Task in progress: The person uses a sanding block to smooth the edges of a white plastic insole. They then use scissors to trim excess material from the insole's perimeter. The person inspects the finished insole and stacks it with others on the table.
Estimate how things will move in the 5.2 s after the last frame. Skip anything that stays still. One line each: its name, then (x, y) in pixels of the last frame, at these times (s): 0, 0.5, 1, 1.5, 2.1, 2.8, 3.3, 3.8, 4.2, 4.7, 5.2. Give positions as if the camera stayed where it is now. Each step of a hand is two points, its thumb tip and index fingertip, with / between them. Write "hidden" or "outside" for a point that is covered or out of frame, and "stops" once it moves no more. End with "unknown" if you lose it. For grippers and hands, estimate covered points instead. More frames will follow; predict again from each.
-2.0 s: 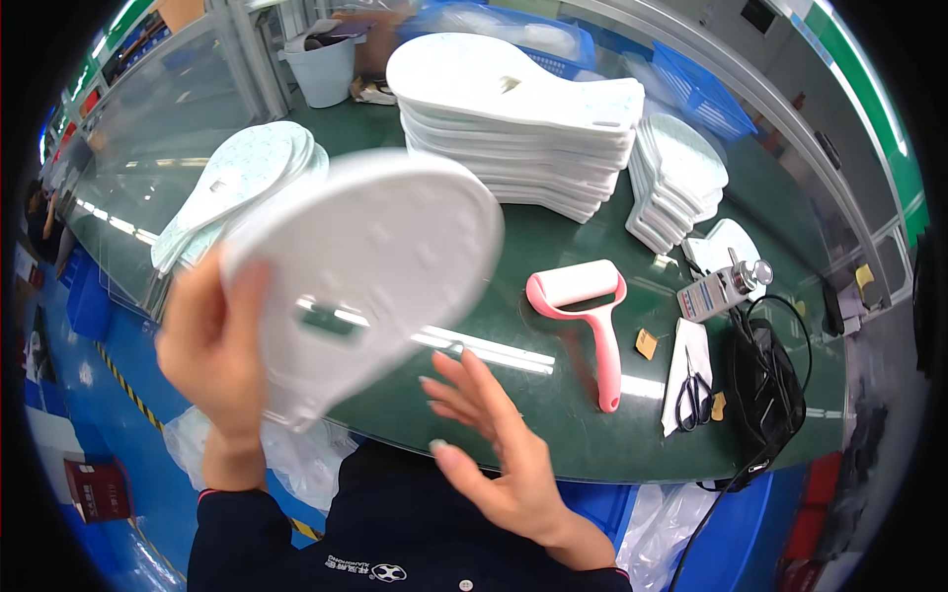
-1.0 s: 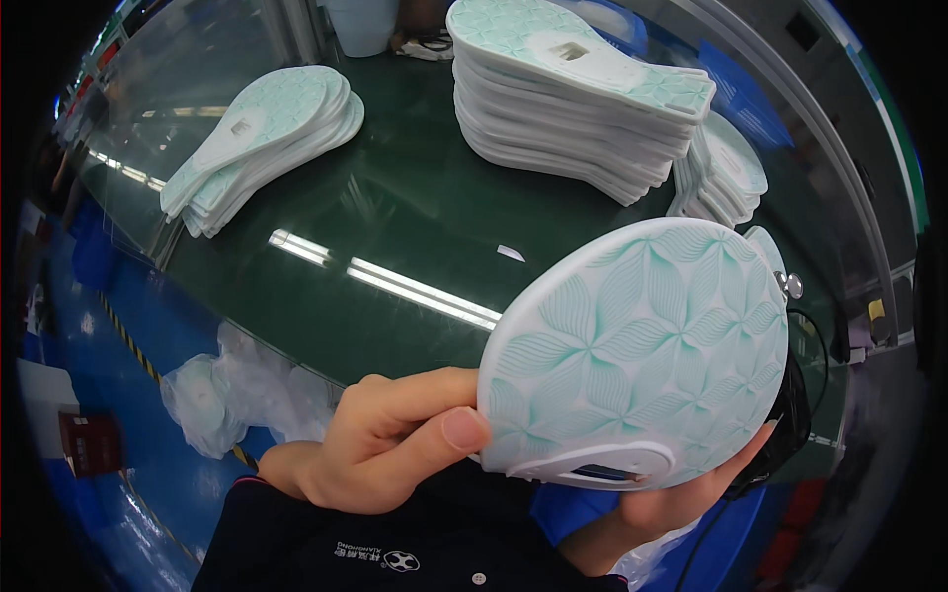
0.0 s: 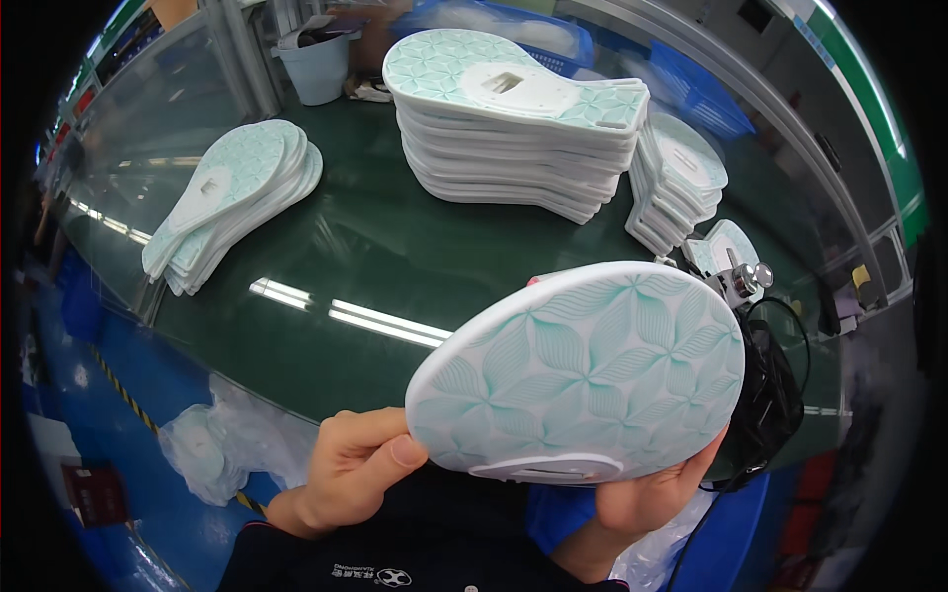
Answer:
white foam pad with teal leaf pattern: (578, 377) (573, 386) (560, 405) (564, 412) (482, 383) (518, 417) (525, 447) (535, 451) (541, 454) (517, 448) (535, 382)
small tan sanding block: hidden hidden hidden hidden (645, 343) (591, 476) (529, 508) (558, 511) (573, 509) (706, 368) hidden
left hand: (414, 441)/(447, 414) (456, 485)/(438, 359) (330, 338)/(402, 365) (364, 500)/(388, 414) (386, 376)/(402, 339) (458, 456)/(464, 409) (481, 494)/(491, 444) (487, 492)/(496, 443) (489, 492)/(501, 447) (441, 445)/(474, 440) (361, 387)/(434, 359)
right hand: (715, 439)/(697, 379) (711, 439)/(689, 379) (638, 478)/(635, 410) (643, 473)/(627, 410) (650, 349)/(667, 346) (590, 480)/(653, 433) (498, 501)/(556, 486) (532, 478)/(585, 480) (545, 489)/(600, 483) (731, 357)/(732, 346) (696, 446)/(645, 385)

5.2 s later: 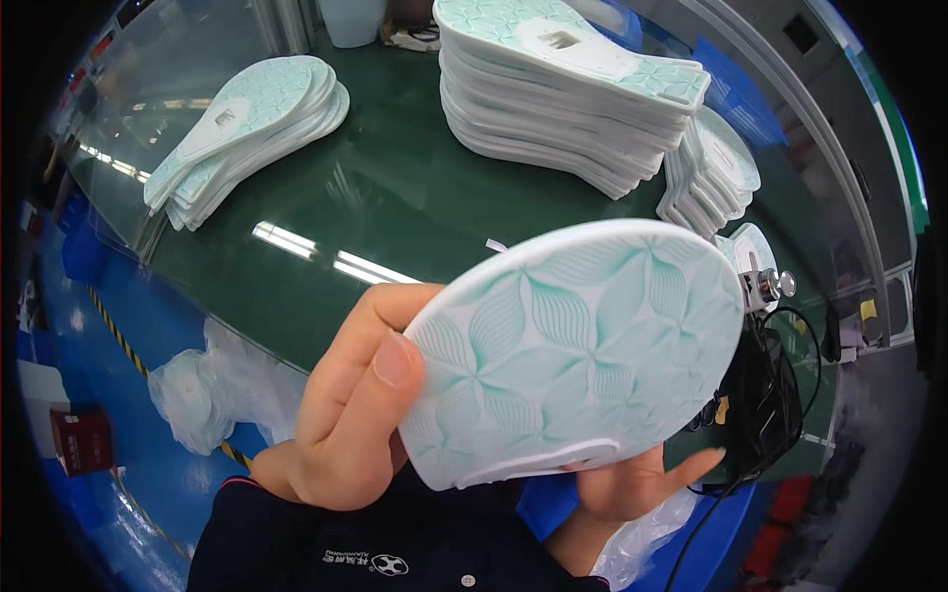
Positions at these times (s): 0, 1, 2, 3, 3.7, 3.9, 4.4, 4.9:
white foam pad with teal leaf pattern: (570, 355) (583, 360) (560, 324) (718, 331) (663, 350) (659, 356) (476, 344) (503, 347)
small tan sanding block: hidden hidden hidden hidden hidden hidden (711, 343) (681, 325)
left hand: (393, 338)/(475, 314) (262, 294)/(444, 269) (263, 253)/(407, 223) (377, 530)/(546, 431) (512, 578)/(568, 461) (520, 586)/(566, 450) (476, 452)/(458, 347) (472, 454)/(480, 367)
right hand: (709, 447)/(667, 376) (725, 454)/(695, 369) (655, 458)/(592, 362) (852, 302)/(753, 176) (802, 301)/(739, 190) (798, 293)/(729, 189) (675, 314)/(588, 280) (686, 332)/(701, 328)

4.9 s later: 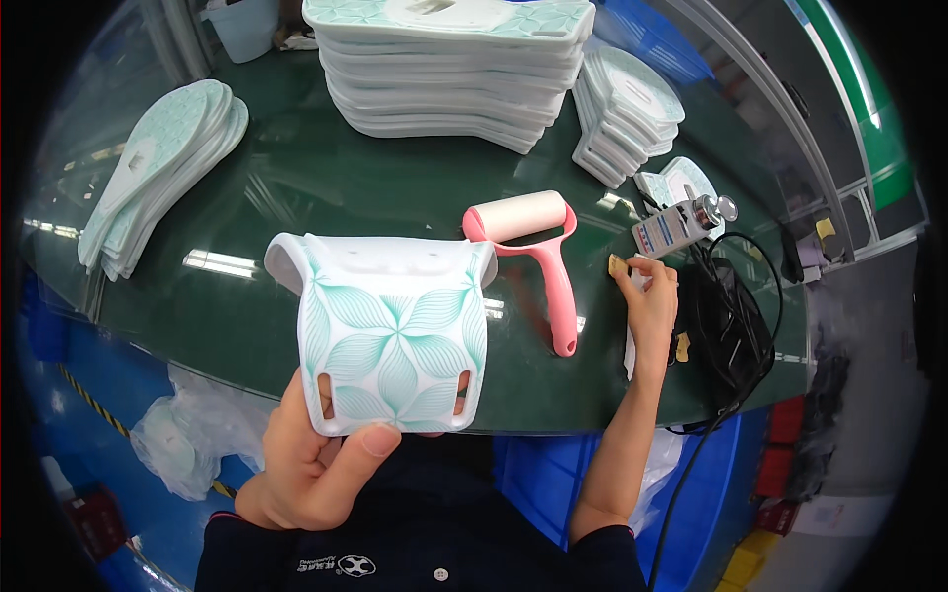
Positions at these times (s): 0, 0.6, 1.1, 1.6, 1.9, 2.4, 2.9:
white foam pad with teal leaf pattern: (388, 326) (396, 345) (423, 348) (432, 355) (437, 354) (443, 357) (449, 356)
small tan sanding block: (616, 266) (648, 261) (501, 488) (506, 498) (505, 499) (499, 505) (510, 508)
left hand: (381, 441)/(372, 351) (402, 462)/(388, 382) (416, 485)/(407, 451) (420, 490)/(417, 451) (420, 487)/(422, 454) (423, 492)/(425, 455) (425, 490)/(432, 452)
right hand: (624, 272)/(639, 266) (665, 262)/(669, 265) (475, 476)/(535, 453) (456, 479)/(514, 476) (453, 482)/(514, 488) (454, 465)/(514, 495) (466, 454)/(510, 491)

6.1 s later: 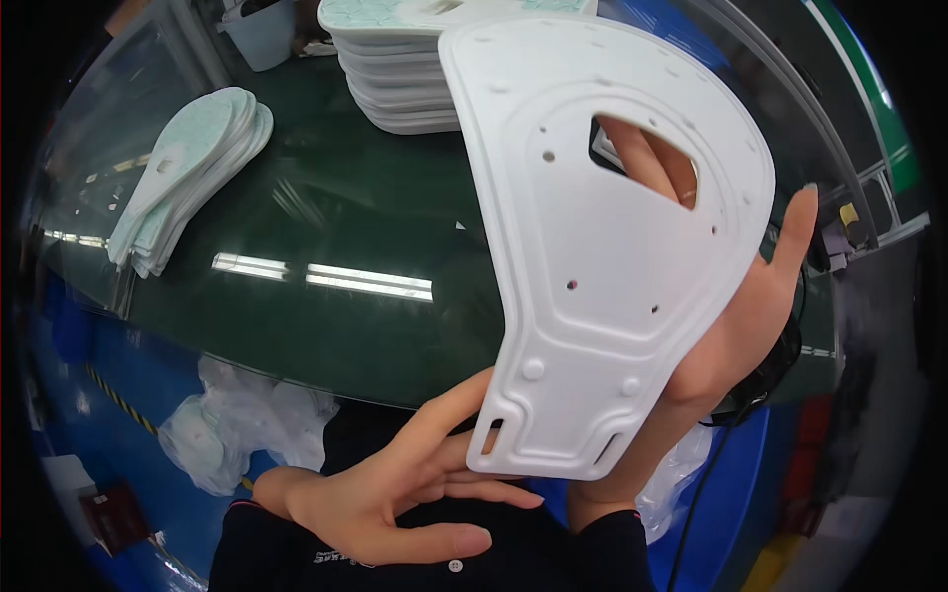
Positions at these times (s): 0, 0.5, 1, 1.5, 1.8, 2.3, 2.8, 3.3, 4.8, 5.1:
white foam pad with teal leaf pattern: (600, 237) (584, 267) (525, 261) (522, 364) (506, 372) (484, 390) (507, 390) (514, 384) (497, 375) (494, 365)
small tan sanding block: hidden hidden hidden (596, 283) (596, 283) (596, 283) (596, 283) (596, 283) (628, 285) (585, 477)
left hand: (482, 534)/(491, 355) (467, 514)/(430, 364) (420, 387)/(387, 337) (438, 432)/(437, 410) (443, 446)/(417, 408) (430, 469)/(406, 336) (437, 459)/(418, 386) (459, 423)/(460, 403) (460, 422)/(460, 402) (464, 417)/(472, 402)
right hand: (782, 212)/(669, 111) (779, 174)/(680, 75) (624, 329)/(596, 258) (653, 388)/(670, 249) (510, 412)/(550, 338) (555, 368)/(577, 338) (560, 382)/(628, 303) (514, 469)/(669, 333) (645, 288)/(657, 286) (612, 450)/(647, 425)

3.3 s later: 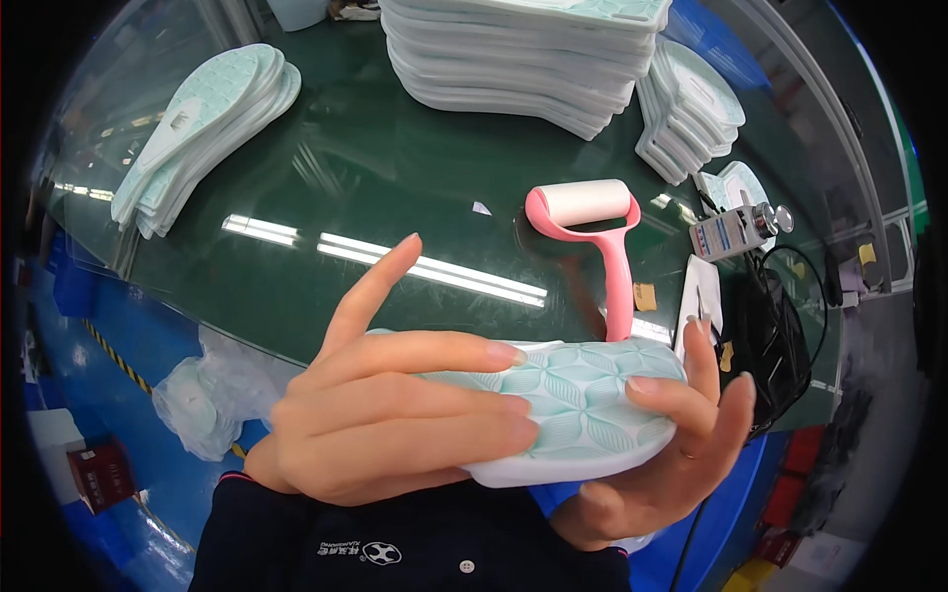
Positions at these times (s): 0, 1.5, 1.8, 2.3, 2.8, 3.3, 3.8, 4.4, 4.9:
white foam pad with teal leaf pattern: (563, 407) (543, 393) (542, 383) (538, 387) (545, 385) (543, 392) (540, 398) (545, 403) (537, 391)
small tan sanding block: (644, 296) (658, 296) (618, 506) (592, 488) (587, 491) (583, 494) (579, 497) (593, 497) (580, 497)
left hand: (494, 440)/(503, 424) (494, 440)/(499, 420) (502, 436)/(514, 421) (511, 445)/(521, 435) (511, 448)/(522, 437) (509, 450)/(519, 439) (512, 455)/(525, 444) stops
right hand: (546, 493)/(730, 372) (677, 303)/(688, 303) (654, 485)/(691, 462) (554, 479)/(612, 491) (543, 482)/(601, 499) (546, 478)/(599, 501) (541, 484)/(592, 509) (543, 489)/(603, 514) (548, 483)/(601, 510)

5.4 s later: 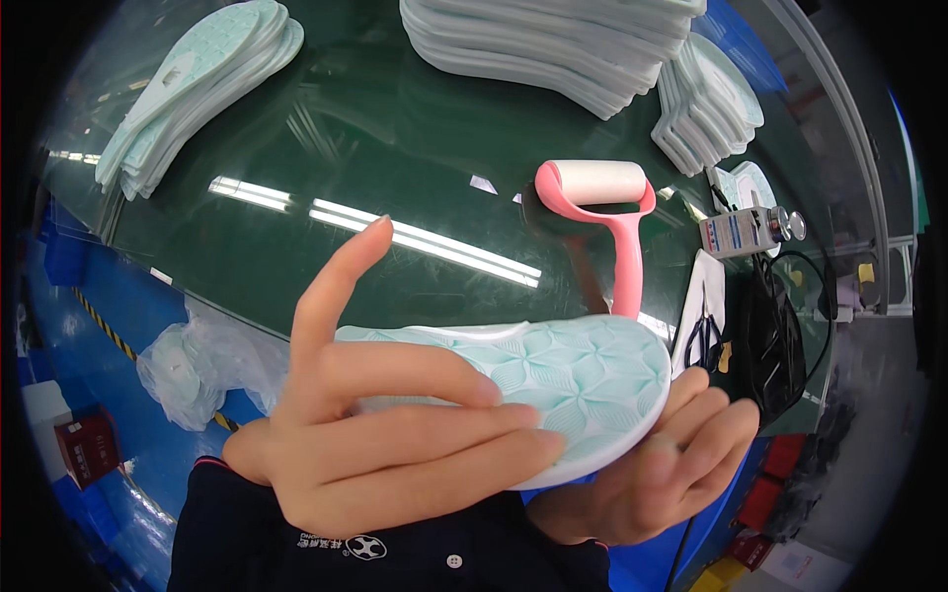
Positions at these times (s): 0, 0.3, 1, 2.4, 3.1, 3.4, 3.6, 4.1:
white foam pad with teal leaf pattern: (541, 385) (536, 409) (528, 366) (479, 322) (518, 329) (503, 349) (509, 356) (500, 350)
small tan sanding block: (670, 335) (681, 285) (682, 283) (682, 283) (674, 438) (631, 479) (629, 523) (603, 526)
pink lint roller: (607, 213) (607, 213) (791, 405) (624, 225) stops
left hand: (509, 457)/(528, 434) (487, 482)/(503, 448) (477, 421)/(488, 401) (404, 372)/(382, 316) (420, 406)/(470, 395) (464, 437)/(490, 418) (477, 461)/(495, 442) (477, 458)/(500, 447)
right hand: (633, 422)/(680, 439) (695, 285)/(710, 277) (773, 415)/(782, 344) (701, 276)/(710, 266) (704, 418)/(738, 391) (583, 473)/(656, 431) (546, 485)/(637, 483) (539, 470)/(611, 491)

